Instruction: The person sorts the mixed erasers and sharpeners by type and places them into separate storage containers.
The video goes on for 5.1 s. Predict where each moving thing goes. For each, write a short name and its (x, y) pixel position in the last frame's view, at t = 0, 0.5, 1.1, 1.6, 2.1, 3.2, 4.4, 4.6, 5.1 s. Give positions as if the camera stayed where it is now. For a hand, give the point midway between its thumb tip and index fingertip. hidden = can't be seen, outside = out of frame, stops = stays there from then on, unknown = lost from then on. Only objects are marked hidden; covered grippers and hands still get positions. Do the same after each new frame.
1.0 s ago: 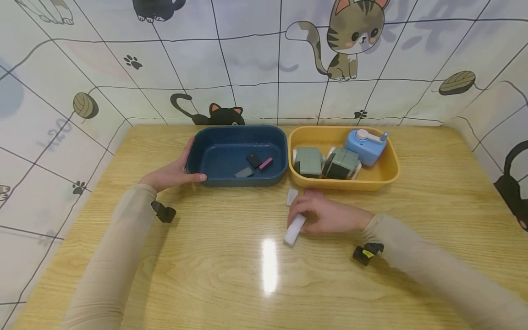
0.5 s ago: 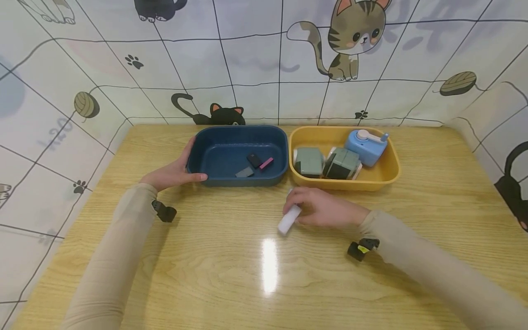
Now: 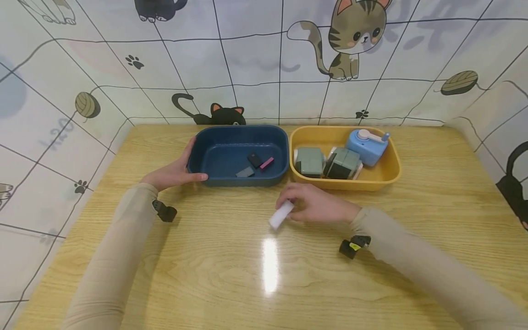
long white eraser: (281, 214) (273, 210) (267, 204) (263, 203) (255, 201) (242, 188) (234, 174) (234, 171) (232, 167)
right hand: (286, 214) (278, 210) (272, 204) (268, 203) (260, 201) (246, 187) (240, 173) (239, 171) (237, 166)

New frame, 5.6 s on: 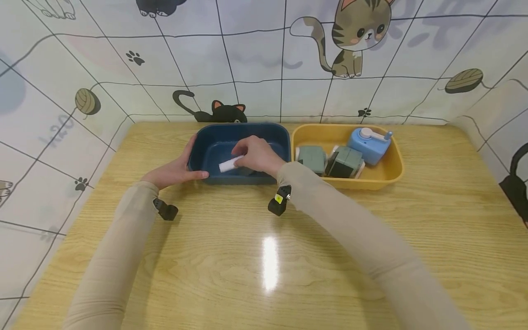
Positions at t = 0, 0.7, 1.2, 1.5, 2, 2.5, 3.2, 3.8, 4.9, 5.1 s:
right hand: (237, 159) (249, 164) (255, 172) (259, 174) (269, 182) (279, 193) (285, 198) (292, 197) (287, 206) (285, 206)

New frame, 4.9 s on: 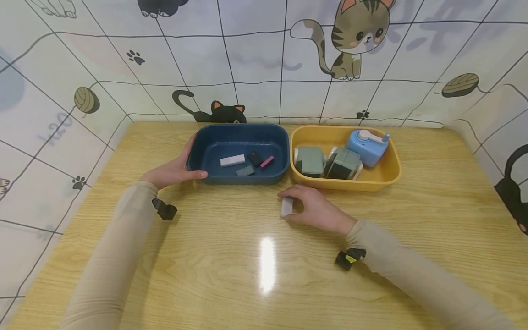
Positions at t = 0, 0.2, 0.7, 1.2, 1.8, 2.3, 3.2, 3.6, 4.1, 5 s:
short white eraser: (287, 206) (285, 206) (280, 206) (275, 205) (270, 203) (265, 198) (260, 195) (256, 193) (254, 188) (250, 176)
right hand: (284, 208) (283, 208) (280, 207) (274, 207) (268, 205) (264, 200) (260, 198) (256, 197) (254, 191) (249, 178)

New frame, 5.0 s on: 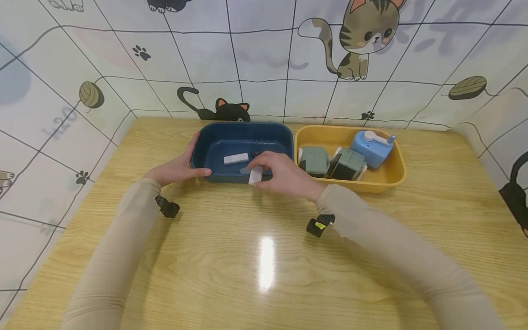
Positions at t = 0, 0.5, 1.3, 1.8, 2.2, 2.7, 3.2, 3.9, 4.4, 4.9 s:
short white eraser: (256, 175) (256, 167) (256, 157) (255, 152) (251, 152) (244, 168) (249, 167) stops
right hand: (254, 177) (254, 169) (255, 158) (255, 155) (251, 154) (241, 157) (245, 164) (258, 174) (275, 185) (282, 195)

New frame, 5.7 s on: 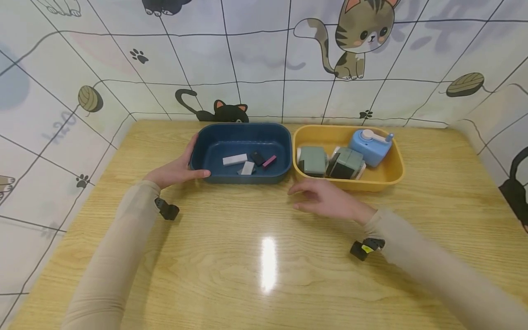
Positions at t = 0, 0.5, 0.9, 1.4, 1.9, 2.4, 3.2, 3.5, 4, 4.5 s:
dusty pink eraser: (314, 195) (314, 195) (314, 195) (315, 194) (301, 199) (298, 202) (292, 211) (287, 210) (286, 205) (286, 201)
right hand: (295, 201) (310, 204) (315, 205) (320, 205) (313, 202) (297, 203) (289, 211) (285, 210) (283, 205) (285, 201)

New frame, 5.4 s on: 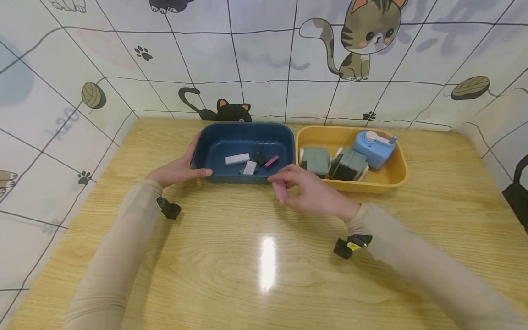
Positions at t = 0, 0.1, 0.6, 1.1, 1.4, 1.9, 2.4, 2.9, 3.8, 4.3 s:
dusty pink eraser: (280, 191) (279, 191) (271, 186) (261, 185) (256, 183) (253, 180) (252, 176) (249, 171) (246, 165) (243, 162)
right hand: (278, 191) (277, 191) (269, 189) (259, 186) (253, 183) (251, 180) (249, 176) (246, 170) (244, 163) (241, 161)

